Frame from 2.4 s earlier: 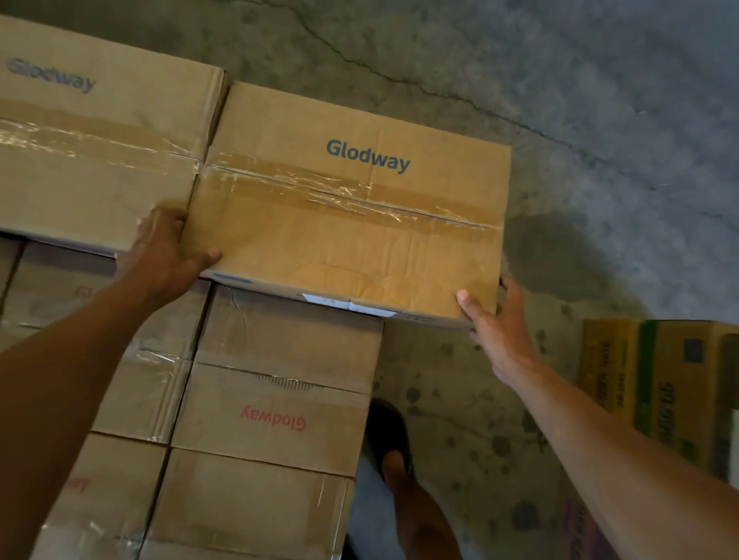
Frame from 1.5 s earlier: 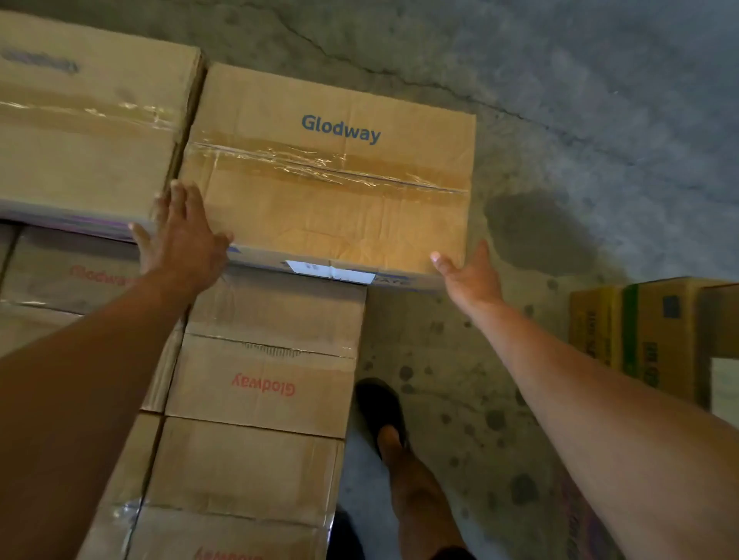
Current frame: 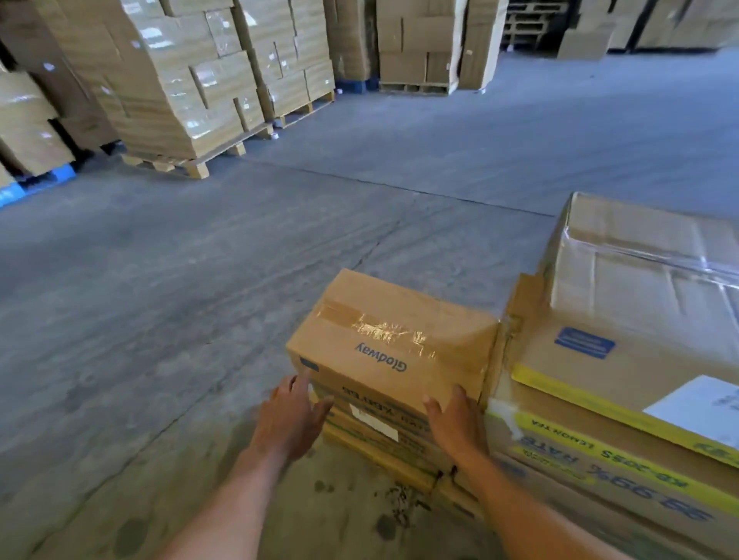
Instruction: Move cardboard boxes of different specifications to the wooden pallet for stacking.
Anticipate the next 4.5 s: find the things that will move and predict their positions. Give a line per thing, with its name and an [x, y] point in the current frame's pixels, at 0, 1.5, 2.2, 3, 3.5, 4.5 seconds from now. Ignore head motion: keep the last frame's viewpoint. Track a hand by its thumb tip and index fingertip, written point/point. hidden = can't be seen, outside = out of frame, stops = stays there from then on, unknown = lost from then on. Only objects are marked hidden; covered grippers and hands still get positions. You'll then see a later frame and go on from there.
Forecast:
Glodway cardboard box with blue stripe: [393, 346] [350, 317] [227, 344] hidden hidden hidden
left hand: [330, 392]/[309, 372] [283, 322]/[283, 318] [70, 458]/[29, 442] unknown
right hand: [429, 391]/[456, 382] [416, 342]/[445, 358] [361, 283]/[386, 257] unknown

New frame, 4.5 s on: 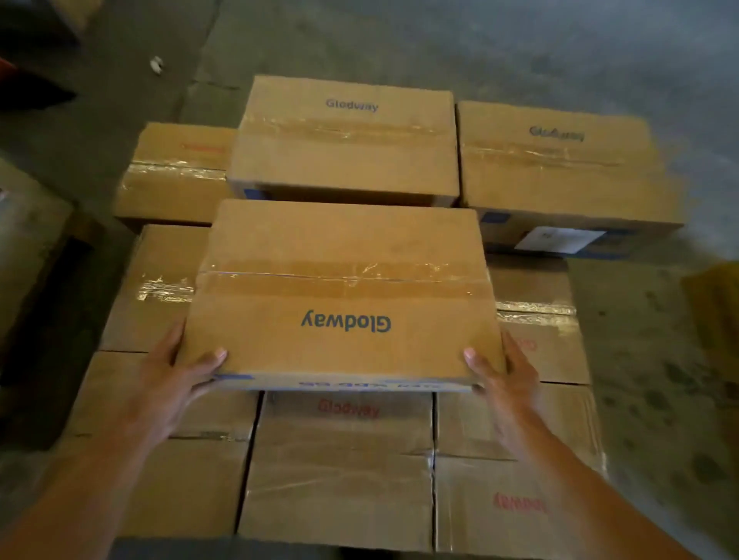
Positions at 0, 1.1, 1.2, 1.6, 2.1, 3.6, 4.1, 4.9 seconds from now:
Glodway cardboard box with blue stripe: [344, 294] [343, 278] [338, 278] [304, 280] stops
left hand: [228, 353]/[197, 311] [232, 332]/[188, 302] [230, 354]/[192, 326] [469, 498]/[427, 431] unknown
right hand: [462, 350]/[483, 325] [445, 336]/[480, 316] [457, 345]/[494, 320] outside unknown

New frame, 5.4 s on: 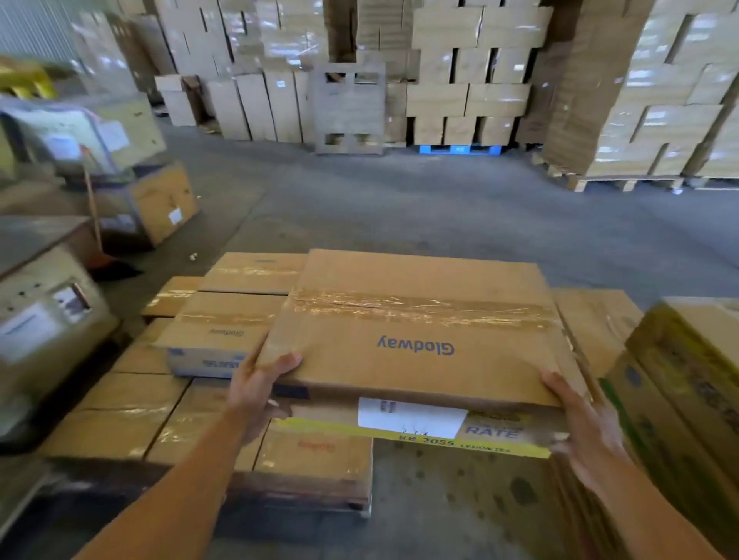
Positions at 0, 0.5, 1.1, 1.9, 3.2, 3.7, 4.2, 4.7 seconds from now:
Glodway cardboard box with yellow stripe and white label: [416, 346] [368, 328] [349, 304] [339, 317] [326, 328] stops
cardboard box with yellow stripe and torn tape: [693, 358] [693, 358] [693, 358] [693, 358] [693, 358] [693, 358] [693, 358] outside
left hand: [302, 357]/[283, 337] [288, 356]/[267, 341] [292, 335]/[280, 326] [294, 350]/[276, 338] [418, 269]/[413, 254] [615, 273]/[609, 251] [716, 325]/[699, 305] [723, 317]/[699, 297]
right hand: [542, 370]/[570, 355] [443, 344]/[470, 340] [400, 322]/[412, 326] [391, 345]/[402, 342] [527, 309]/[553, 315] outside outside outside

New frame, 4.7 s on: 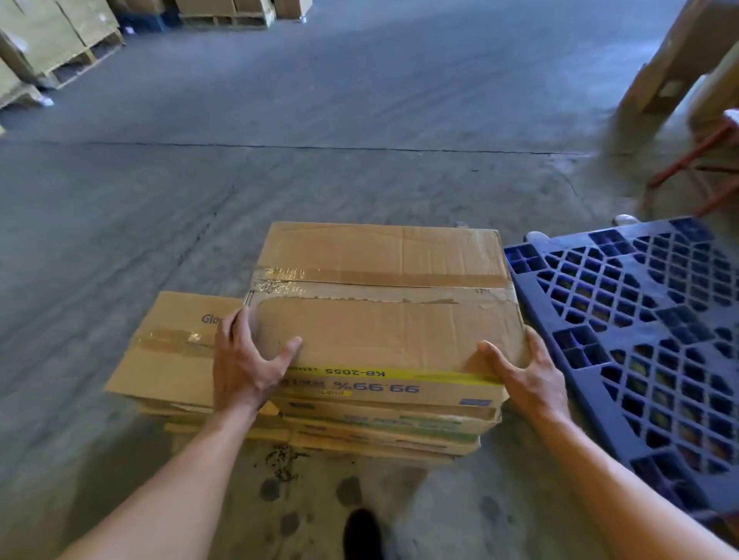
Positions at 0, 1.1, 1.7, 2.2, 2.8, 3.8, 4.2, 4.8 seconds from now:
cardboard box with yellow stripe and torn tape: [381, 309] [372, 327] outside hidden hidden hidden hidden hidden
left hand: [300, 338]/[248, 315] [269, 444]/[182, 401] unknown
right hand: [484, 340]/[525, 322] [517, 335]/[533, 298] outside unknown

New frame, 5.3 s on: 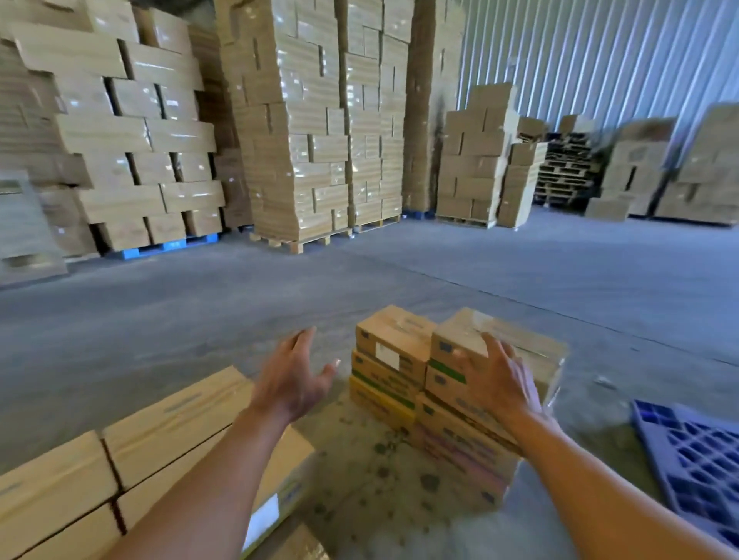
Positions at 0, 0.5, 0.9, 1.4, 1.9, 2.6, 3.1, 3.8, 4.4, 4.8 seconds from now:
Glodway cardboard box with green stripe: [497, 352] [497, 352] [497, 352] [495, 324] [496, 314] [496, 281] [438, 398] [345, 516] [290, 544] [286, 546]
left hand: [337, 359]/[311, 328] [466, 334]/[445, 318] [463, 324]/[450, 317] [456, 335]/[436, 329] [456, 322]/[441, 321] [438, 322]/[397, 321] [387, 485]/[314, 491] outside outside outside
right hand: [456, 352]/[477, 335] [557, 348]/[575, 344] [536, 346]/[555, 352] [531, 359]/[563, 377] [544, 350]/[566, 364] [523, 305]/[528, 303] [479, 385]/[471, 365] [407, 481]/[406, 455] [358, 508]/[366, 487] [355, 519]/[366, 492]

